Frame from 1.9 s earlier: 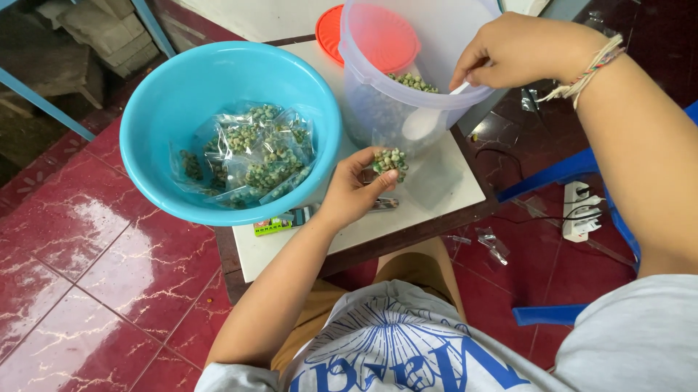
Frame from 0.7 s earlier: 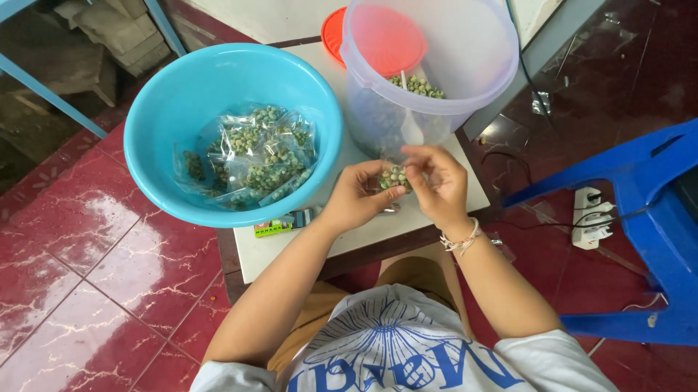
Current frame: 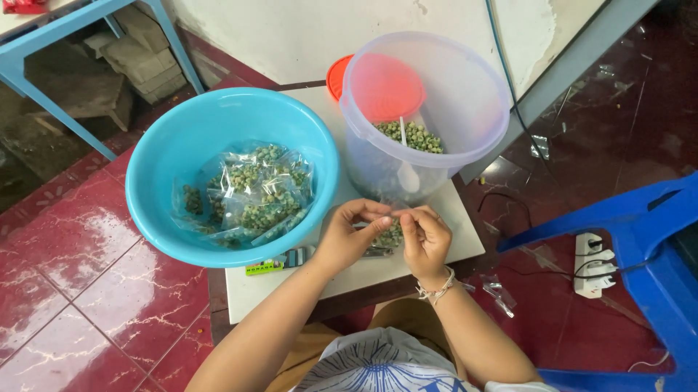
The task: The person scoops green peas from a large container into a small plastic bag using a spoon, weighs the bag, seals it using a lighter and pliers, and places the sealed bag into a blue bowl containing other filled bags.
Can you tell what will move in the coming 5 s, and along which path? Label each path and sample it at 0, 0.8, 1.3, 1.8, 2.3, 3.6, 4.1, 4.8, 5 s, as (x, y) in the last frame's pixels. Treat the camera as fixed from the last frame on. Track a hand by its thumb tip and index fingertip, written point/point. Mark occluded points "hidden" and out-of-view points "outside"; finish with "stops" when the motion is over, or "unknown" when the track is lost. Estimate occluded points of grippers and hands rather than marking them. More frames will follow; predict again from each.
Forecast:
right hand: (407, 213)/(396, 218) (402, 213)/(393, 219) (400, 211)/(396, 218) (401, 210)/(395, 218) (400, 211)/(394, 219) (402, 211)/(395, 203) (402, 215)/(392, 212) stops

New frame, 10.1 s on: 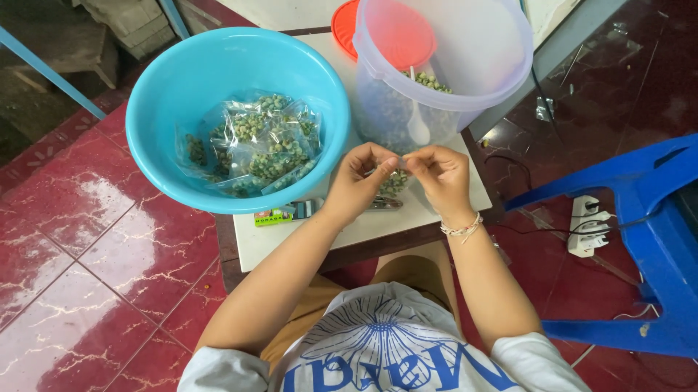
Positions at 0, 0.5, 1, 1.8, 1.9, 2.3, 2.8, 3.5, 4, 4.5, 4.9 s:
small plastic bag of peas: (393, 180) (391, 187) (394, 181) (393, 182) (394, 184) (390, 188) (375, 166) (370, 164) (379, 174) (381, 175) (375, 168)
orange and metal stapler: (383, 204) (383, 204) (383, 204) (383, 204) (383, 204) (383, 204) (383, 204) (390, 197) (443, 172) (436, 181) (429, 162)
left hand: (397, 157)/(398, 158) (395, 160)/(395, 164) (398, 157)/(397, 160) (402, 162)/(399, 158) (403, 166)/(401, 160) (400, 158)/(400, 159) (406, 168)/(402, 156) (403, 167)/(397, 155) (408, 183)/(401, 170) (402, 186)/(392, 160) (397, 179)/(390, 154)
right hand: (410, 154)/(408, 156) (558, 146)/(509, 150) (427, 205)/(426, 186) (431, 185)/(430, 167) (425, 183)/(422, 165) (408, 177)/(408, 179) (407, 168)/(404, 176) (383, 203)/(393, 190) (425, 174)/(419, 164) (410, 166)/(407, 174) (459, 157)/(413, 170)

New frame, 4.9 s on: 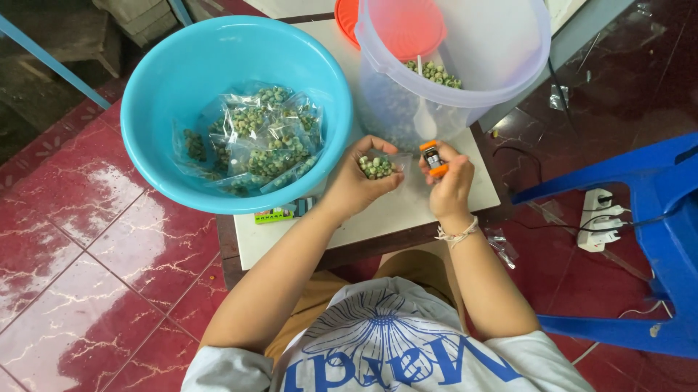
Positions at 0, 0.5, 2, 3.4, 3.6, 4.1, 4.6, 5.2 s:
small plastic bag of peas: (378, 167) (385, 175) (385, 180) (380, 159) (383, 165) (387, 167) (389, 173) (378, 159)
orange and metal stapler: (435, 161) (411, 178) (410, 179) (416, 176) (417, 176) (416, 175) (415, 182) (433, 180)
left hand: (401, 178)/(394, 152) (399, 183)/(401, 169) (421, 192)/(410, 176) (403, 167)/(395, 165) (402, 170)/(398, 170) (417, 185)/(407, 175) (420, 193)/(400, 185) (401, 156)/(397, 154)
right hand: (466, 158)/(418, 169) (434, 156)/(416, 174) (430, 156)/(420, 182) (438, 150)/(421, 172) (436, 151)/(421, 174) (433, 155)/(422, 180) (433, 156)/(421, 180) (457, 169)/(431, 178)

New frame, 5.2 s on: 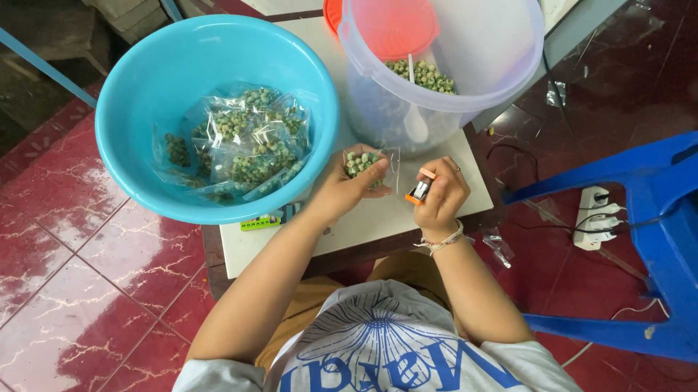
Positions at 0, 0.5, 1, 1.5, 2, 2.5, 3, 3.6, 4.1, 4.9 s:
orange and metal stapler: (420, 189) (415, 187) (418, 191) (376, 245) (348, 280) (280, 283) (310, 285) (339, 269) (345, 264) (340, 281)
left hand: (389, 163)/(385, 160) (381, 180)/(365, 145) (417, 209)/(418, 178) (370, 248)/(368, 222) (302, 263)/(322, 255) (205, 291)/(234, 265) (273, 279)/(278, 266) (339, 277)/(329, 277) (347, 269)/(336, 276) (359, 280)/(327, 304)
right hand: (445, 178)/(419, 185) (434, 200)/(423, 182) (438, 210)/(424, 183) (366, 254)/(373, 239) (368, 270)/(367, 268) (334, 297)/(328, 284) (353, 263)/(352, 256) (395, 228)/(411, 195) (392, 242)/(390, 212) (370, 278)/(364, 263)

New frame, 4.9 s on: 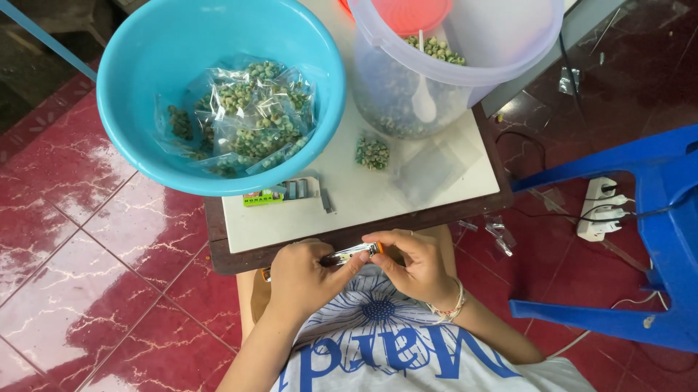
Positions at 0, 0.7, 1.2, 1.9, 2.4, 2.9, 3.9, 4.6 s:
orange and metal stapler: (342, 256) (341, 256) (345, 234) (343, 243) (343, 244) (344, 241) (312, 256) (306, 244)
strip of staples: (326, 200) (326, 200) (326, 200) (326, 200) (326, 200) (326, 200) (326, 200) (338, 179)
left hand: (361, 256)/(329, 279) (359, 258)/(330, 280) (344, 246)/(342, 234) (365, 241)/(353, 246) (360, 243)/(354, 250) (348, 255)/(350, 244) (303, 289)/(314, 255) (294, 271)/(308, 239)
right hand: (373, 255)/(367, 239) (373, 249)/(365, 237) (390, 215)/(379, 202) (375, 231)/(364, 219) (374, 230)/(362, 221) (383, 222)/(371, 215) (343, 206)/(334, 194) (341, 184)/(331, 173)

